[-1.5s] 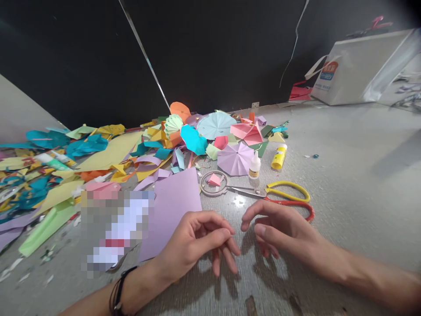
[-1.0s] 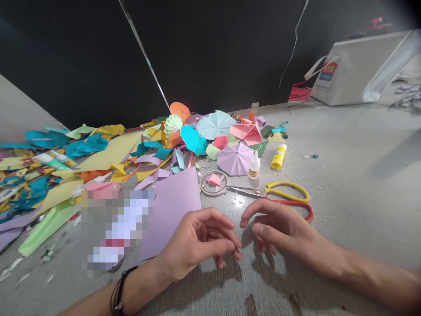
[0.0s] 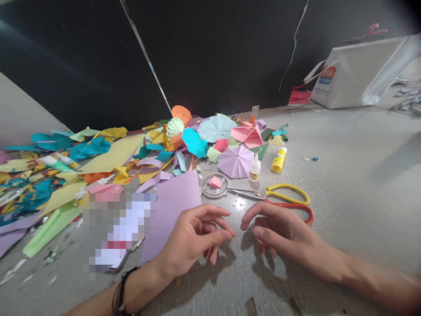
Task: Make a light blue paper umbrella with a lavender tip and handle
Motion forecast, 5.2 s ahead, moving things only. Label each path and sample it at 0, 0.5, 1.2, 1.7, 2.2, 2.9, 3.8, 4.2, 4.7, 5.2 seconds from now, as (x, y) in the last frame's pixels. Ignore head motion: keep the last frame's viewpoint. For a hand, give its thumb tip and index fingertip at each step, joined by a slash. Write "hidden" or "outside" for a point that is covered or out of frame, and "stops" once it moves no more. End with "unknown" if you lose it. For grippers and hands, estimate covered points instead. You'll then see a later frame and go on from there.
left hand: (234, 231)/(229, 218) (205, 193)/(207, 190) (214, 201)/(217, 188) (213, 196)/(214, 194) (210, 194)/(211, 192) (218, 205)/(218, 201) (204, 202)/(214, 203) (210, 197)/(214, 198) (215, 200)/(215, 209) (218, 204)/(214, 216)
right hand: (250, 227)/(244, 228) (280, 181)/(266, 201) (262, 188)/(249, 178) (263, 186)/(250, 177) (271, 182)/(257, 180) (273, 188)/(262, 192) (269, 192)/(259, 197) (269, 192)/(259, 197) (257, 206)/(254, 206) (263, 200)/(254, 195)

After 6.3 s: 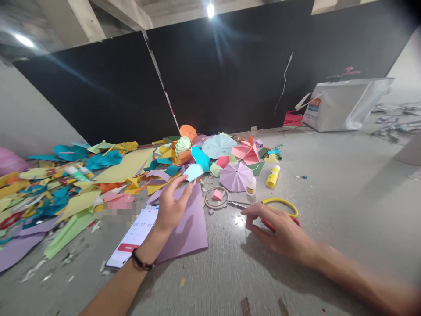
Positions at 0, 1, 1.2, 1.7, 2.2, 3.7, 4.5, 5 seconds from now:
light blue folded paper: (193, 172) (225, 211) (228, 216) (232, 221) (224, 218) (228, 216) (223, 208) (226, 214)
left hand: (192, 185)/(190, 178) (215, 209)/(216, 206) (215, 213)/(218, 205) (219, 217)/(221, 211) (209, 207)/(204, 197) (223, 220)/(225, 219) (216, 223)/(227, 214) (220, 221)/(225, 215)
right hand: (253, 225)/(243, 219) (252, 236)/(243, 218) (251, 244)/(245, 234) (251, 234)/(245, 225) (254, 228)/(247, 226) (251, 232)/(243, 226) (251, 229)/(242, 219) (249, 231)/(244, 228)

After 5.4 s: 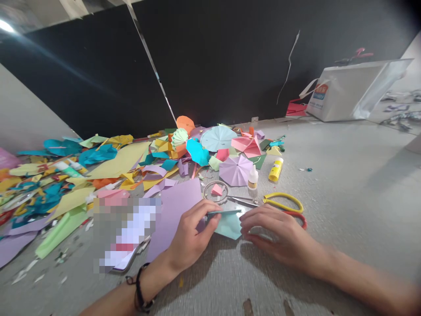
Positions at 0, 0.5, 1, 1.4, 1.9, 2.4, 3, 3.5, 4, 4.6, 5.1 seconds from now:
light blue folded paper: (228, 224) (227, 220) (230, 223) (234, 231) (238, 230) (245, 232) (243, 228) (234, 229) (233, 234) (226, 235) (223, 236)
red and yellow handled scissors: (266, 205) (266, 205) (266, 205) (266, 205) (266, 205) (266, 205) (266, 205) (266, 205) (266, 205) (266, 212) (262, 213)
left hand: (218, 214)/(224, 215) (217, 206)/(218, 215) (217, 208)/(209, 210) (221, 212)/(216, 215) (222, 228)/(220, 233) (229, 242)/(229, 237) (224, 233)/(227, 236) (216, 210)/(214, 212) (218, 214)/(210, 217) (217, 207)/(207, 206) (215, 207)/(210, 205)
right hand: (248, 236)/(243, 234) (250, 233)/(247, 230) (253, 231)/(250, 230) (251, 237)/(247, 229) (249, 239)/(243, 233) (249, 241)/(242, 236) (249, 238)/(247, 235) (254, 234)/(249, 231) (272, 210)/(264, 194) (292, 228)/(267, 197) (297, 215)/(248, 208)

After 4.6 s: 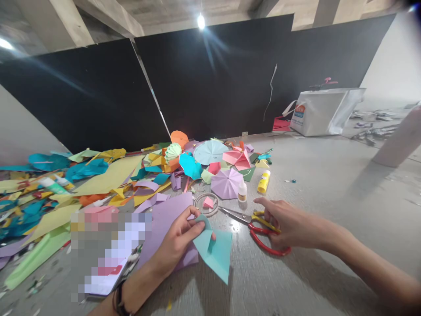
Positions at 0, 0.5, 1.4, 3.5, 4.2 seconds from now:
light blue folded paper: (215, 248) (212, 249) (209, 262) (212, 277) (206, 286)
red and yellow handled scissors: (254, 224) (244, 225) (248, 248) (251, 255) hidden
left hand: (207, 221)/(198, 220) (205, 221)/(201, 218) (203, 226)/(205, 236) (211, 245)/(201, 245) (213, 258)/(208, 262)
right hand: (279, 238)/(255, 209) (273, 225)/(236, 220) (279, 225)/(233, 258) (271, 234)/(244, 274) unknown

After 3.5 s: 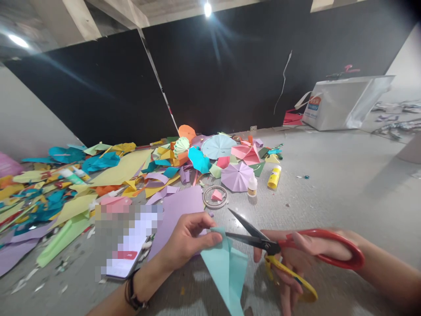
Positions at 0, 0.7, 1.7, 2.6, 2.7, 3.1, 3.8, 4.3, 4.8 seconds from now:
light blue folded paper: (225, 268) (220, 276) (232, 247) (228, 261) (228, 258) (225, 251) (220, 260) (220, 269) (224, 275)
red and yellow handled scissors: (276, 249) hidden (265, 217) (264, 219) (264, 219) (269, 242) (272, 235) (273, 248) (273, 256)
left hand: (224, 237)/(213, 237) (226, 250)/(221, 254) (225, 231)/(213, 223) (224, 228)/(217, 226) (223, 229)/(215, 226) (217, 227)/(205, 223) (218, 227)/(202, 223) (220, 237)/(199, 230) (225, 248)/(208, 239)

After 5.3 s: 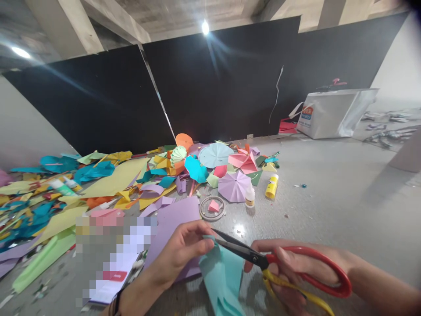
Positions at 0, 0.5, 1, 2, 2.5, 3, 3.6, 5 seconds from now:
light blue folded paper: (222, 276) (220, 280) (193, 283) (197, 297) (213, 272) (210, 272) (210, 273) (210, 281)
red and yellow handled scissors: (267, 263) (266, 262) (264, 264) (260, 269) (283, 188) (278, 203) (272, 208) (272, 208)
left hand: (214, 243)/(211, 241) (215, 243)/(214, 240) (213, 250)/(213, 248) (222, 257)/(223, 260) (210, 224)/(216, 232) (206, 219)/(216, 230) (207, 220)/(217, 231) (211, 224)/(219, 237)

